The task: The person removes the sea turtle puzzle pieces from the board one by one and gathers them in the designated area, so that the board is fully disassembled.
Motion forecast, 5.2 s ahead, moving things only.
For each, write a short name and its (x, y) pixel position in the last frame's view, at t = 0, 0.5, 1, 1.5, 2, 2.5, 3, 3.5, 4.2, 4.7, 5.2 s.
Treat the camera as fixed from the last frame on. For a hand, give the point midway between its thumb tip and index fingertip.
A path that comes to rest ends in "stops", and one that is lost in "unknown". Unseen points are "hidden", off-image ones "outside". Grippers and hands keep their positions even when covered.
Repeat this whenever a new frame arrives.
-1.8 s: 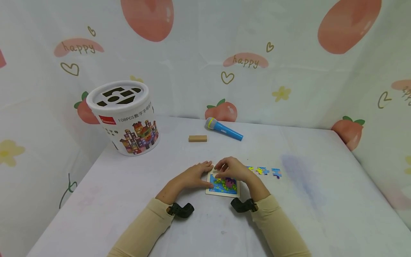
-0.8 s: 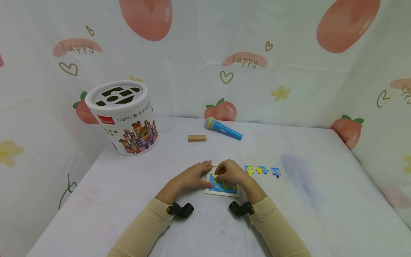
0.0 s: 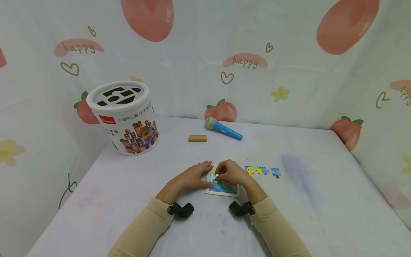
blue and yellow puzzle edge piece: (215, 178) (215, 178) (219, 176) (232, 176) (242, 178) (250, 181) stops
right hand: (214, 178) (213, 176) (219, 174) (232, 176) (243, 177) (251, 179) (251, 181) (251, 182) (252, 185) (253, 186) (248, 181)

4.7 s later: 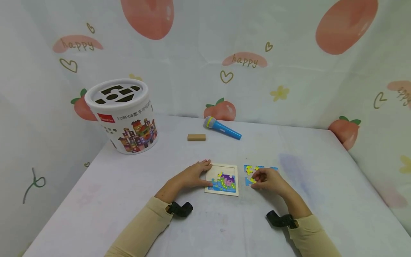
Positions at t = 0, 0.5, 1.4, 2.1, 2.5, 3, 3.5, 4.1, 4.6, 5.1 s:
yellow and green puzzle center piece: (221, 178) (221, 178) (221, 178) (222, 178) (221, 178) (221, 178) (221, 177) (222, 177) (234, 175) (249, 177)
left hand: (211, 175) (213, 179) (218, 193) stops
right hand: (251, 185) (247, 180) (221, 174) (218, 176) (220, 176) (220, 176) (220, 174) (221, 173) (234, 172) (248, 173)

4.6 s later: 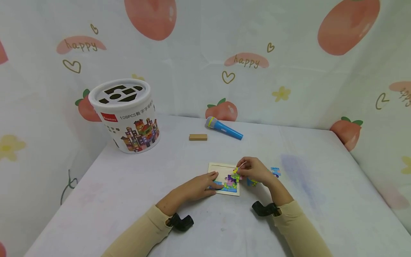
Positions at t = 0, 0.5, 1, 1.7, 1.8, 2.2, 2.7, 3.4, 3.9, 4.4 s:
yellow and green puzzle center piece: (236, 175) (250, 177) (260, 180) (264, 182) stops
right hand: (235, 171) (250, 173) (260, 176) (264, 178) stops

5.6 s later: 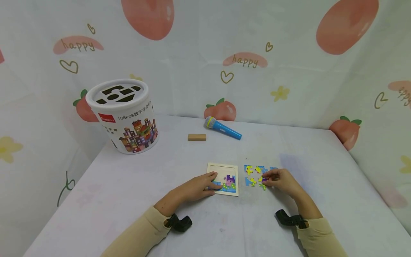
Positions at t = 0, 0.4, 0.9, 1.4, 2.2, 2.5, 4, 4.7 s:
purple and pink puzzle piece: (230, 179) (230, 179) (230, 179) (230, 179) (229, 179) (230, 179) (233, 177) (248, 177)
right hand: (262, 182) (261, 181) (254, 178) (237, 174) (226, 178) (226, 179) (233, 175) (249, 176)

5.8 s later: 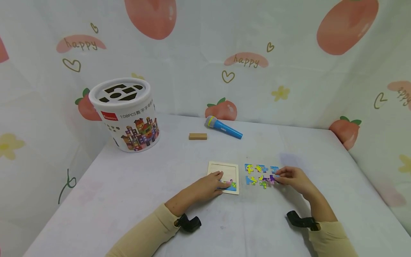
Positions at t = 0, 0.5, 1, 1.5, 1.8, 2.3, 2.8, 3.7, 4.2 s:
right hand: (274, 178) (278, 180) (278, 182) (278, 182) (279, 183) (280, 185) (279, 184) (261, 179) (241, 177)

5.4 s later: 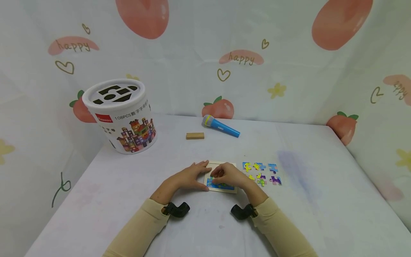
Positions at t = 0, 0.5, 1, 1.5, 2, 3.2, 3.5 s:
blue puzzle corner piece: (212, 183) (212, 183) (212, 183) (213, 183) (212, 182) (241, 185) (246, 187)
right hand: (209, 180) (209, 179) (210, 178) (210, 178) (210, 178) (238, 180) (244, 183)

